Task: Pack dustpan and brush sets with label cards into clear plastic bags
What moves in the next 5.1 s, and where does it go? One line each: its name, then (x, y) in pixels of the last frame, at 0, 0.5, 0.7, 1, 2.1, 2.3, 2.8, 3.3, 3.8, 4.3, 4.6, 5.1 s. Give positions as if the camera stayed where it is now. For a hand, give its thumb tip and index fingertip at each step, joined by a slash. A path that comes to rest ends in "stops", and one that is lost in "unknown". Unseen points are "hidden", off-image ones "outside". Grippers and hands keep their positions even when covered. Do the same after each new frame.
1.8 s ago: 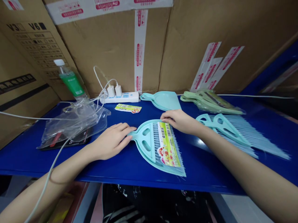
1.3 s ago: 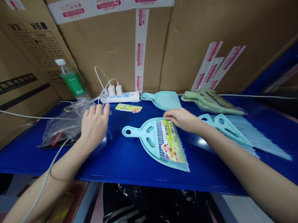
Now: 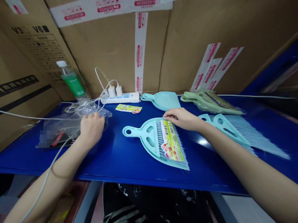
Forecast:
light blue dustpan and brush set with label card: (160, 141) (160, 141) (160, 141) (160, 141) (160, 141) (160, 141) (165, 138) (168, 137) (168, 137) (165, 132) stops
clear plastic bag: (74, 124) (75, 125) (76, 126) (76, 126) (73, 126) (71, 126) (94, 121) (97, 121) (92, 120) (103, 125) (108, 128) (108, 125)
left hand: (98, 122)/(100, 124) (106, 119)/(106, 121) (110, 121)/(108, 125) (111, 123)/(108, 126) (99, 123)/(95, 124) (99, 122)/(95, 126) (118, 131)/(121, 133) (118, 132)/(125, 130) (112, 127)/(116, 130) (132, 144)/(137, 137) (112, 128)/(122, 127) (110, 131)/(115, 135)
right hand: (165, 119)/(163, 123) (171, 109)/(164, 112) (176, 107)/(169, 110) (177, 110)/(177, 112) (163, 118)/(162, 123) (163, 118)/(163, 123) (166, 114)/(163, 120) (168, 113)/(165, 120) (168, 113)/(165, 119) (169, 111)/(165, 116) stops

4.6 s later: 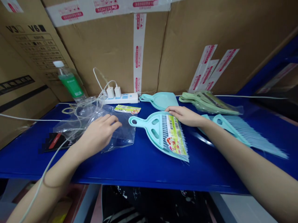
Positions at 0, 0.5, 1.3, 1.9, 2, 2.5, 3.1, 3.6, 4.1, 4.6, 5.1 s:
light blue dustpan and brush set with label card: (164, 133) (164, 133) (164, 138) (170, 143) (171, 143) (170, 143) (162, 142) (157, 144) (155, 144) (154, 141) (153, 141)
clear plastic bag: (106, 130) (106, 127) (119, 138) (120, 136) (120, 136) (120, 131) (120, 132) (121, 134) (120, 134) (120, 134) (119, 137)
left hand: (111, 129)/(121, 129) (109, 132)/(114, 136) (132, 131)/(131, 127) (130, 147)/(131, 139) (127, 146)/(132, 140) (125, 135)/(126, 132) (129, 136)/(131, 133) (132, 140)/(133, 139) (135, 143)/(136, 143) (135, 143)/(135, 144) (101, 119)/(104, 120)
right hand: (168, 112)/(165, 117) (167, 112)/(164, 118) (166, 115)/(165, 120) (169, 119)/(169, 124) (170, 119)/(170, 124) (170, 119)/(169, 125) (167, 119)/(166, 124) (164, 119)/(163, 125) (162, 120)/(159, 125) (163, 118)/(159, 124) (162, 118)/(157, 123)

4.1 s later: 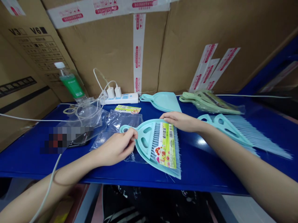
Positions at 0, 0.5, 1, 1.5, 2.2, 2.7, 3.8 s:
light blue dustpan and brush set with label card: (155, 144) (154, 141) (153, 141) (154, 141) (146, 149) stops
clear plastic bag: (120, 134) (120, 134) (119, 137) (121, 138) (125, 143) (125, 143) (131, 143)
left hand: (134, 143)/(136, 143) (135, 143)/(135, 144) (101, 119)/(104, 120) (107, 125)/(109, 130) (119, 128)/(115, 135) (119, 127)/(116, 135) (119, 124)/(115, 131)
right hand: (162, 119)/(159, 125) (163, 118)/(159, 123) (162, 118)/(158, 123) (162, 118)/(158, 123) (157, 122)/(152, 127) (150, 124)/(143, 125) (151, 120)/(162, 125)

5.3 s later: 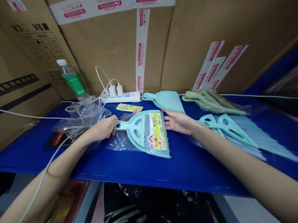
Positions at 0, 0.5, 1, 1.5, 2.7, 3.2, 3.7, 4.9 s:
light blue dustpan and brush set with label card: (145, 132) (144, 132) (144, 132) (140, 132) (139, 135) (146, 130) (144, 130) (149, 127)
clear plastic bag: (133, 134) (133, 134) (141, 135) (142, 136) (147, 141) (150, 140) (147, 139) (150, 134)
left hand: (117, 121)/(116, 127) (114, 122)/(113, 128) (114, 121)/(114, 127) (109, 121)/(110, 126) (140, 160)/(146, 159) (128, 140)/(131, 152) (120, 137)/(125, 146) (138, 143)/(137, 137)
right hand: (163, 112)/(157, 110) (159, 124)/(157, 111) (157, 120)/(157, 109) (161, 127)/(157, 109) (170, 130)/(165, 128) (184, 150)/(184, 152) (168, 142)/(171, 144) (161, 128)/(161, 125)

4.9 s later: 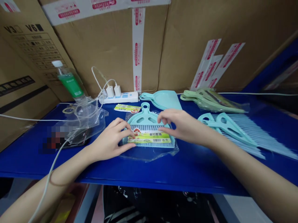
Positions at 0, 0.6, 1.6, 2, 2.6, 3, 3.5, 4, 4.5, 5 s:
left hand: (136, 144)/(135, 138) (133, 141)/(134, 142) (132, 140)/(134, 142) (133, 142)/(133, 144) (133, 141)/(133, 143) (134, 140)/(134, 142) (133, 140)/(134, 142) (134, 141)/(134, 143) (132, 142)/(134, 143) (129, 145)/(133, 147)
right hand: (158, 128)/(159, 125) (156, 142)/(159, 147) (161, 143)/(159, 147) (154, 145)/(150, 145) (160, 145)/(156, 146) (162, 144)/(156, 144) (165, 145)/(157, 143) (165, 143)/(153, 142) (166, 145)/(156, 145) (166, 144)/(164, 149)

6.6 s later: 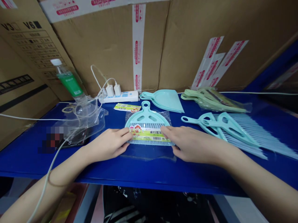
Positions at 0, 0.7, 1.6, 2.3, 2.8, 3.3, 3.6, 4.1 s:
left hand: (128, 141)/(130, 143) (128, 142)/(128, 144) (131, 139)/(129, 144) (132, 143)/(132, 148) (133, 138)/(130, 142) (129, 136)/(129, 136) (129, 134)/(131, 138) (131, 138)/(143, 139)
right hand: (174, 142)/(159, 133) (168, 142)/(165, 144) (164, 141)/(163, 145) (167, 145)/(175, 153) (167, 142)/(175, 146) (170, 140)/(178, 146) (172, 138)/(178, 146) (176, 135)/(179, 140)

